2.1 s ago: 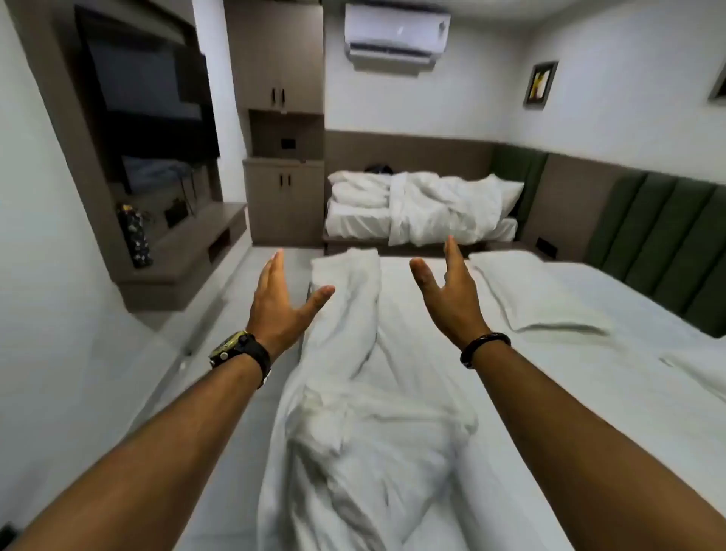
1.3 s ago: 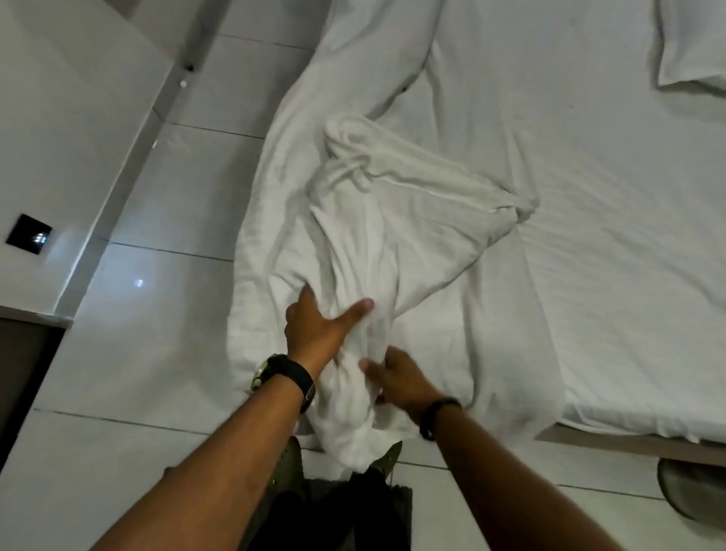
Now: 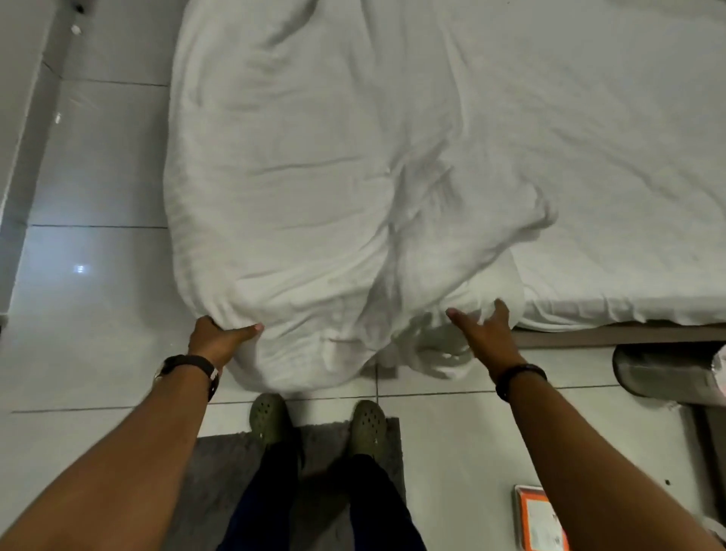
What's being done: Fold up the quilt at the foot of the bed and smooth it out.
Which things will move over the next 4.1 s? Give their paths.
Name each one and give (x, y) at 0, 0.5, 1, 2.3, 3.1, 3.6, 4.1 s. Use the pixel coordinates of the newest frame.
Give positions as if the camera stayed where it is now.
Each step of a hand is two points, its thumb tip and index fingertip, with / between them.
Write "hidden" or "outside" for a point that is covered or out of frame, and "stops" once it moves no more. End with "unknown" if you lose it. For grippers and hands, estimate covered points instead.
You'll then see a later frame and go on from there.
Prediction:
white quilt: (335, 159) (349, 185) (354, 190) (360, 124) (300, 73) (312, 51) (306, 4)
left hand: (266, 322)/(238, 315) (194, 318)/(181, 346) (222, 326)/(199, 337) (305, 251)/(275, 202) (214, 151)/(230, 111) (227, 73)/(255, 60) outside
right hand: (447, 311)/(495, 297) (492, 356)/(500, 363) (482, 310)/(487, 320) (455, 226)/(485, 199) (313, 151)/(345, 145) (322, 139)/(358, 141) (343, 71)/(371, 101)

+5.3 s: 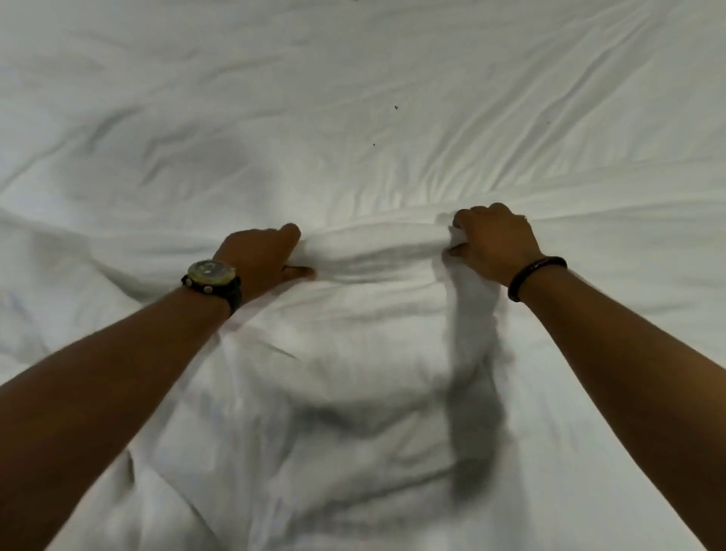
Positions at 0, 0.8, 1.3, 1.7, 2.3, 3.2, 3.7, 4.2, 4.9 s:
white quilt: (363, 375) (420, 292) (454, 285) (476, 282) (339, 336) (252, 330) (216, 314) (237, 254) (271, 222)
left hand: (318, 280)/(286, 253) (358, 135)/(310, 129) (478, 265)/(467, 207) (474, 265)/(465, 205) outside/(271, 455) (117, 321)/(118, 269) (172, 209)/(172, 190) (204, 98)/(200, 60) (248, 195)/(244, 147)
right hand: (453, 247)/(463, 227) (553, 137)/(600, 139) (609, 245)/(644, 217) (509, 325)/(536, 286) outside/(396, 500) (312, 410)/(336, 364) (273, 335)/(284, 284) (259, 319)/(336, 268) (430, 111)/(443, 103)

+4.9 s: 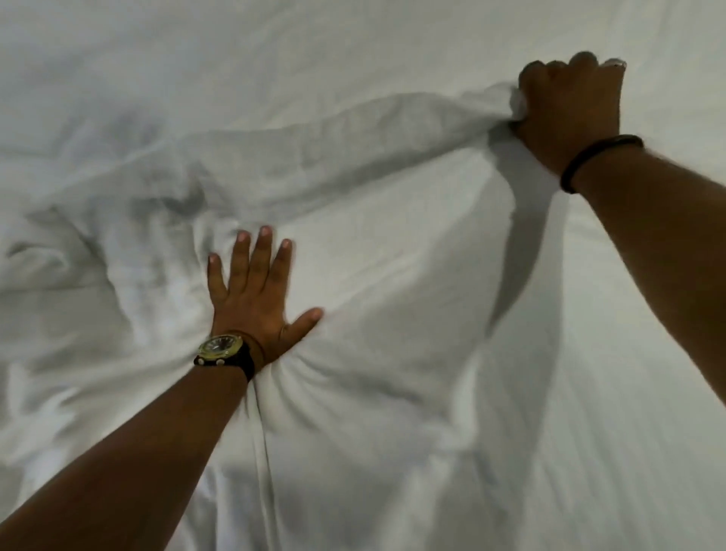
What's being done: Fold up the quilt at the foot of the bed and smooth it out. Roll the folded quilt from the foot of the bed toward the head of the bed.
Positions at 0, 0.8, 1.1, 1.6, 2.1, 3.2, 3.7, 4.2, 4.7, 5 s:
white quilt: (363, 329) (335, 429) (234, 488) (238, 454) (199, 508) hidden hidden hidden outside outside
left hand: (319, 306)/(281, 240) (294, 364)/(271, 277) outside/(37, 453) (68, 541)/(65, 423) outside/(63, 431) outside outside outside outside outside
right hand: (526, 121)/(534, 104) (280, 507)/(347, 440) outside/(304, 542) outside/(320, 523) outside outside unknown

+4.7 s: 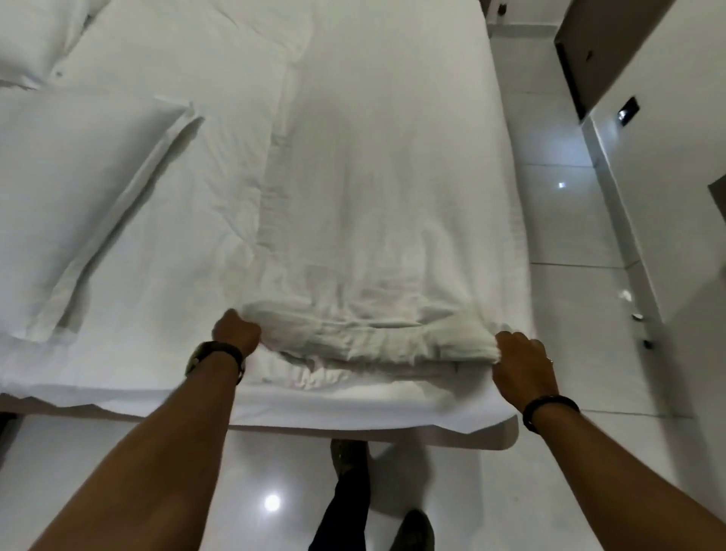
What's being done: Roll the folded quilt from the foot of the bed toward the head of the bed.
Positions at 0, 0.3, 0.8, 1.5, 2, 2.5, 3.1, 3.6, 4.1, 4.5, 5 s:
white quilt: (391, 176) (374, 176) (387, 190) (382, 207) (372, 321) (377, 479) (368, 237) (366, 174) (377, 186) (385, 175) (381, 190)
left hand: (254, 326)/(233, 314) (267, 302)/(256, 302) (235, 367)/(241, 376) (286, 333)/(270, 347) (167, 520)/(136, 523) outside (94, 241)/(86, 245) (298, 184)/(307, 164) (307, 187)/(313, 178) (365, 205)/(359, 183) (333, 306)/(324, 263)
right hand: (510, 364)/(502, 348) (499, 363)/(490, 343) (543, 393)/(526, 378) (484, 335)/(500, 347) (543, 518)/(562, 521) outside (649, 273)/(641, 270) (457, 197)/(456, 174) (443, 192)/(445, 183) (399, 185)/(409, 168) (434, 314)/(448, 280)

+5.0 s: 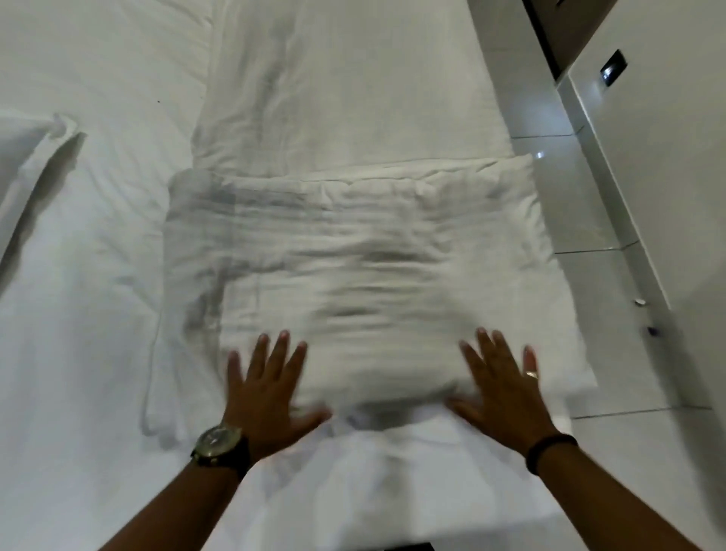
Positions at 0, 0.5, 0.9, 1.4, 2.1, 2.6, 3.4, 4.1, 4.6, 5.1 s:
white quilt: (363, 233) (349, 267) outside outside (346, 262) (346, 281) (351, 297) outside outside (341, 395)
left hand: (320, 417)/(298, 349) (191, 437)/(199, 412) outside outside (208, 225)/(204, 203) (316, 311)/(300, 269) (270, 493)/(250, 406) outside outside (169, 346)/(174, 326)
right hand: (458, 400)/(469, 347) (550, 411)/(541, 404) outside outside (510, 207)/(523, 195) (347, 295)/(357, 258) (515, 454)/(506, 402) outside outside (574, 344)/(568, 344)

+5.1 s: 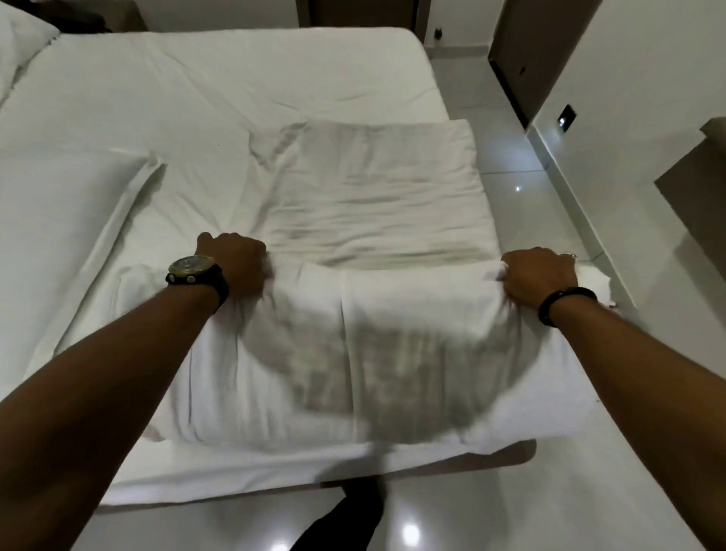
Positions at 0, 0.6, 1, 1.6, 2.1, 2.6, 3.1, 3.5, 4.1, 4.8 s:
white quilt: (363, 307) (370, 271) (372, 273) (367, 273) (366, 279) (364, 288) (386, 387) (391, 428) (365, 290) (374, 272)
left hand: (256, 271)/(257, 262) (320, 299)/(305, 271) (290, 234)/(259, 231) (247, 220)/(238, 228) (309, 331)/(288, 296) (268, 390)/(279, 349) (233, 440)/(244, 405) (199, 430)/(224, 417) (330, 222)/(307, 228) (331, 195)/(301, 197)
right hand: (511, 271)/(509, 273) (397, 287)/(414, 267) (379, 255)/(399, 240) (395, 265)/(412, 249) (437, 308)/(461, 294) (499, 390)/(471, 352) (533, 434)/(513, 411) (610, 461)/(554, 425) (436, 252)/(459, 238) (433, 171)/(454, 181)

